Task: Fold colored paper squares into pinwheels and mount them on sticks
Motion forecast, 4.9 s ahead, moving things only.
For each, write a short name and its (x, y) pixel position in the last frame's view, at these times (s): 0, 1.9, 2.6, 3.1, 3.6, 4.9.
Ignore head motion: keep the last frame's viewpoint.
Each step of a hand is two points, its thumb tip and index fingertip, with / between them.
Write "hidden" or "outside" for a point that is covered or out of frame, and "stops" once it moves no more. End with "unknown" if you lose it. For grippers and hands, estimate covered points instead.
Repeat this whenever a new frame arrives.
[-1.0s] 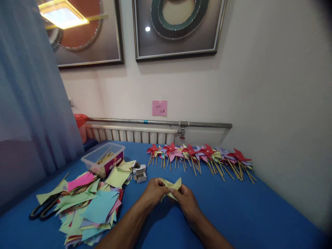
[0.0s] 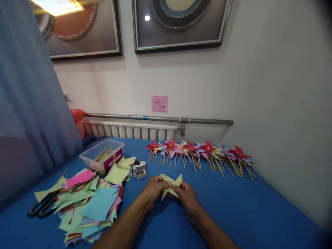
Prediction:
pale yellow paper pinwheel: (171, 185) (170, 187) (170, 187) (172, 184) (177, 181) (177, 182)
wooden stick: hidden hidden (102, 133) (156, 167) (162, 173) (168, 185)
right hand: (169, 183)/(168, 182) (170, 186)/(167, 184) (170, 186)/(168, 184) (171, 184)/(172, 183) (175, 180)/(177, 179) (175, 180)/(177, 180)

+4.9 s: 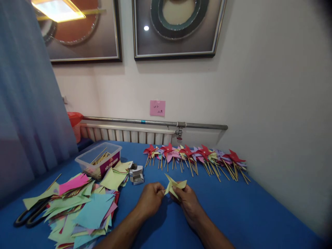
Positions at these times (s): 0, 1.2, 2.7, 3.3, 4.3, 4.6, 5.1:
pale yellow paper pinwheel: (174, 186) (175, 186) (176, 184) (176, 184) (176, 185) (179, 182) (165, 169)
left hand: (162, 191)/(164, 195) (163, 191)/(165, 196) (164, 193)/(167, 197) (164, 193)/(167, 197) (165, 193)/(168, 199) (166, 198)/(167, 202) (167, 187)/(162, 191)

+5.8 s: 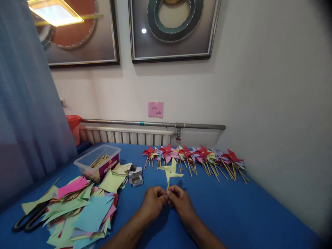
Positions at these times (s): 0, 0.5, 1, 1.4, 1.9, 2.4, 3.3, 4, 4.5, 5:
pale yellow paper pinwheel: (170, 172) (164, 174) (162, 175) (163, 173) (159, 171) (158, 171) (155, 174) (158, 173) stops
wooden stick: (169, 187) (165, 191) (163, 192) (165, 191) (161, 189) (161, 190) (158, 191) (160, 190) stops
small metal tack: (170, 172) (164, 173) (162, 175) (163, 173) (160, 171) (158, 171) (155, 173) (158, 172) stops
left hand: (169, 196)/(166, 199) (164, 188)/(161, 192) (154, 181)/(154, 187) (154, 179)/(152, 181) (164, 186)/(161, 189) (161, 184)/(158, 190) (143, 170)/(142, 173) (150, 178)/(150, 183) (162, 184)/(159, 189) (151, 177)/(151, 181)
right hand: (166, 189)/(168, 194) (162, 190)/(165, 198) (163, 194)/(163, 199) (164, 191)/(165, 198) (162, 196)/(163, 200) stops

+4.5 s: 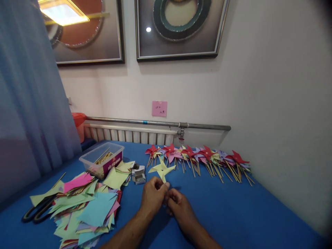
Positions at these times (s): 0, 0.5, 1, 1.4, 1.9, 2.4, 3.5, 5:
pale yellow paper pinwheel: (162, 169) (162, 170) (179, 165) (185, 171) (176, 164) (160, 149) stops
wooden stick: (165, 188) (165, 188) (175, 182) (176, 184) (170, 180) (157, 158) stops
small metal tack: (162, 169) (162, 170) (178, 165) (184, 171) (175, 165) hidden hidden hidden
pale yellow paper square: (116, 178) (116, 178) (116, 178) (116, 178) (116, 178) (116, 178) (112, 177) (134, 168)
left hand: (165, 183)/(162, 188) (155, 175)/(154, 180) (170, 194)/(169, 197) (166, 194)/(169, 197) (163, 188)/(165, 192) (156, 163)/(156, 165) (130, 177)/(129, 178) (131, 161)/(131, 162)
right hand: (163, 195)/(166, 200) (164, 196)/(165, 200) (171, 186)/(173, 192) (170, 187)/(173, 193) (169, 186)/(171, 191) (167, 191)/(167, 194) (172, 188)/(173, 195) (169, 188)/(170, 195)

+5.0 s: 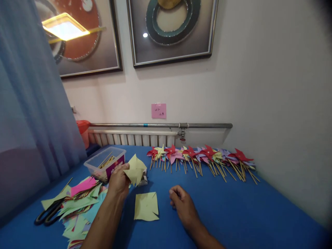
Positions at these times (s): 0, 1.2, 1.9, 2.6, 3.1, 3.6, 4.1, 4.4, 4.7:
pale yellow paper square: (135, 170) (175, 190) (172, 193) (170, 191) (170, 192) (172, 195) stops
pale yellow paper square: (146, 206) (146, 207) (115, 188) stops
left hand: (131, 163)/(132, 164) (145, 194)/(145, 196) (163, 181)/(163, 183) (163, 182)/(162, 186) (161, 181)/(162, 185) (163, 187)/(167, 192) (165, 188)/(165, 192) (165, 189)/(166, 193) (164, 193)/(172, 194)
right hand: (169, 189)/(171, 196) (175, 183)/(172, 182) (172, 185)/(169, 183) (173, 184)/(167, 182) (170, 186)/(166, 185) (173, 185)/(166, 189) (172, 184)/(168, 190) (170, 188)/(167, 188) (170, 190)/(167, 189)

